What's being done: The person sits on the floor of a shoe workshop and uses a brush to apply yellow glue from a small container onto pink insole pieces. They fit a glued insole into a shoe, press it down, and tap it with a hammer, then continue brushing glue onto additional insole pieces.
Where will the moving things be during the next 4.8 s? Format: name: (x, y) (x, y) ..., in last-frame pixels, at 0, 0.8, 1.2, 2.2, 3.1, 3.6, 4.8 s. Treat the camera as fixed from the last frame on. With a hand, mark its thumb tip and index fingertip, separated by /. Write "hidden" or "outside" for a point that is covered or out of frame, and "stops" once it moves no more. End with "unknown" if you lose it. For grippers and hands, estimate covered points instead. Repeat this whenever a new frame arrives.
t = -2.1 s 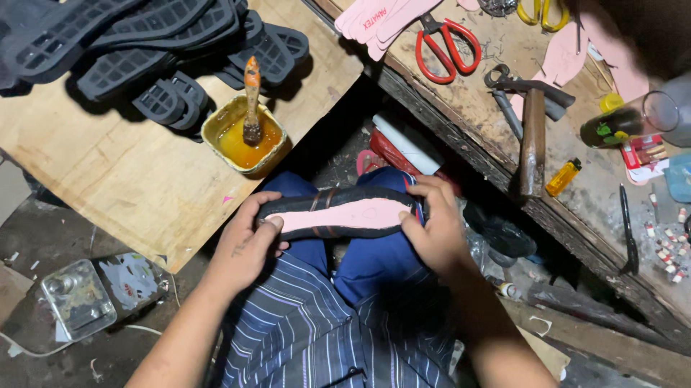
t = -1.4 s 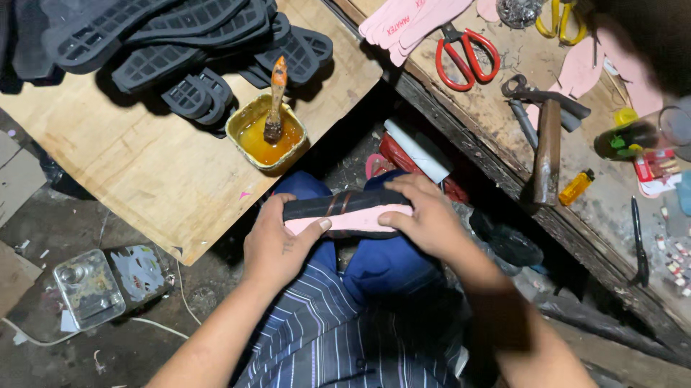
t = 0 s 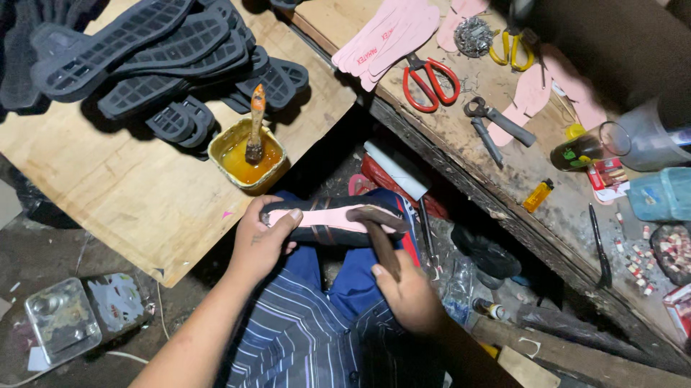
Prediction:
black shoe with brown strap and pink insole: (333, 222) (333, 220) (332, 220) (328, 224) (335, 222) (336, 221) (409, 221)
hammer with wooden handle: (379, 237) (348, 232) (350, 230) (326, 233) (377, 234) (456, 259) (497, 153)
left hand: (296, 213)/(284, 203) (295, 211)/(286, 202) (291, 211)/(286, 199) (292, 244)/(281, 202) (294, 219)/(288, 201) (292, 220)/(285, 201) (322, 238)/(336, 210)
right hand: (378, 265)/(387, 256) (352, 269)/(366, 257) (354, 274)/(364, 262) (331, 279)/(343, 273) (385, 281)/(392, 277) (438, 280)/(435, 281) (468, 209)/(457, 175)

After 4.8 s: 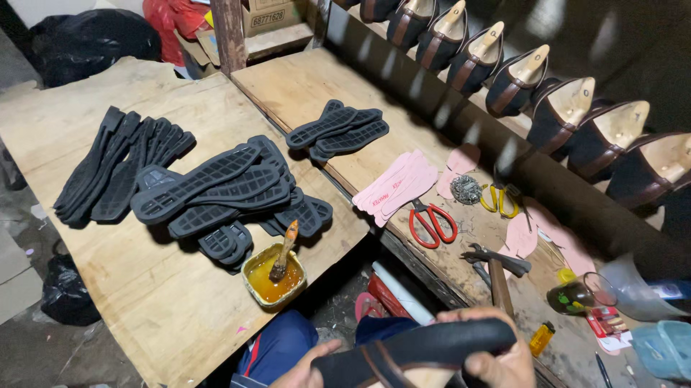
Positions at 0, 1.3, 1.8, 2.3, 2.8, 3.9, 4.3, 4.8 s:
right hand: (470, 347)/(459, 312) (388, 236)/(410, 207) (388, 228)/(411, 198) (390, 227)/(413, 197) (379, 226)/(390, 198) (387, 224)/(389, 207) (401, 218)/(401, 203) (392, 224)/(401, 211)

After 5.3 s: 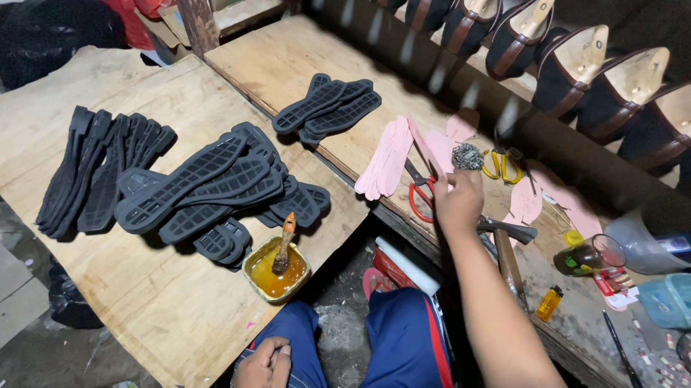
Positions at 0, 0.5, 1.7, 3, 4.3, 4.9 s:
glue brush with orange-tipped handle: (285, 242) (285, 242) (281, 271) (316, 322) outside outside
bunch of pink insoles: (430, 153) (312, 319) (238, 313) (251, 375) (225, 340) (229, 333)
left hand: (288, 348)/(288, 341) (333, 380)/(340, 346) (252, 320)/(260, 301) outside/(253, 342) (212, 374)/(217, 315) (213, 370)/(222, 322)
right hand: (441, 176)/(446, 176) (384, 357)/(378, 358) (277, 276)/(279, 263) (301, 333)/(296, 320) outside outside

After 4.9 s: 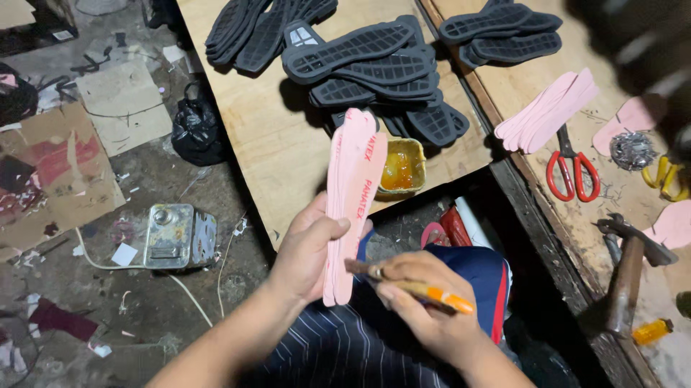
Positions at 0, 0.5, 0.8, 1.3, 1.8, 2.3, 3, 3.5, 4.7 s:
glue brush with orange-tipped handle: (410, 288) (402, 308) (397, 323) (391, 265) (450, 117) (417, 161) (418, 176) (437, 217) (408, 166)
bunch of pink insoles: (351, 203) (332, 192) (317, 176) (323, 185) (314, 213) (315, 239) (326, 231) (340, 239) (326, 234)
left hand: (342, 223)/(357, 189) (328, 211)/(339, 176) (318, 198)/(324, 154) (337, 204)/(330, 169) (319, 213)/(329, 191) (318, 234)/(334, 214) (334, 238)/(340, 199) (342, 255)/(345, 204) (326, 253)/(330, 201)
right hand: (388, 291)/(394, 278) (377, 317)/(378, 299) (371, 332)/(373, 313) (374, 268)/(372, 271) (433, 118)/(428, 128) (410, 167)/(413, 155) (411, 183)/(411, 171) (429, 219)/(427, 204) (399, 175)/(405, 165)

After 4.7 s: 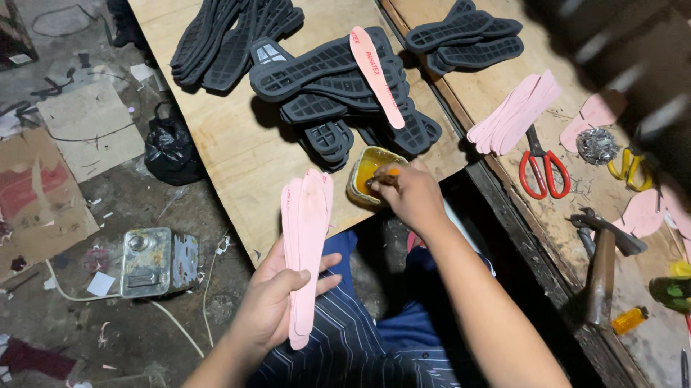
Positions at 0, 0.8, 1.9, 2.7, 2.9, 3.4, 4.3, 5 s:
glue brush with orange-tipped handle: (384, 177) (406, 231) (385, 304) (441, 217) (393, 270) (368, 263) (384, 142) (389, 181)
bunch of pink insoles: (306, 253) (338, 250) (324, 218) (345, 273) (331, 266) (294, 219) (282, 240) (272, 240)
left hand: (306, 273)/(308, 219) (333, 286)/(338, 223) (318, 246)/(331, 210) (329, 298)/(351, 247) (323, 291)/(341, 246) (306, 250)/(300, 204) (291, 248)/(290, 223) (289, 266)/(299, 255)
right hand: (376, 186)/(381, 175) (381, 245)/(383, 229) (362, 319)/(360, 303) (410, 214)/(417, 203) (378, 271)/(379, 259) (365, 274)/(353, 264) (370, 130)/(364, 134) (384, 188)/(390, 178)

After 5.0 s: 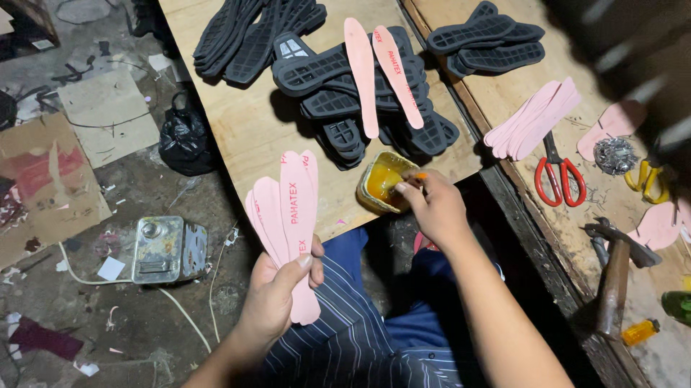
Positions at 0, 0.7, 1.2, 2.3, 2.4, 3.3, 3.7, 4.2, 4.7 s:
glue brush with orange-tipped handle: (406, 181) (447, 213) (415, 239) (412, 188) (425, 190) (384, 289) (381, 312) (442, 231) (401, 271)
bunch of pink insoles: (289, 233) (316, 263) (335, 284) (321, 267) (317, 264) (337, 240) (326, 225) (341, 261) (337, 282)
left hand: (306, 260)/(316, 249) (323, 264)/(324, 212) (339, 289)/(348, 222) (322, 258)/(331, 226) (318, 257)/(324, 220) (325, 243)/(339, 203) (320, 235)/(331, 197) (337, 271)/(351, 230) (334, 291)/(350, 233)
right hand: (401, 187)/(407, 177) (427, 212)/(428, 202) (391, 241)/(391, 225) (396, 196)/(400, 188) (410, 195)/(416, 186) (367, 304)/(367, 291) (361, 322)/(363, 305) (407, 235)/(410, 224) (389, 259)/(389, 248)

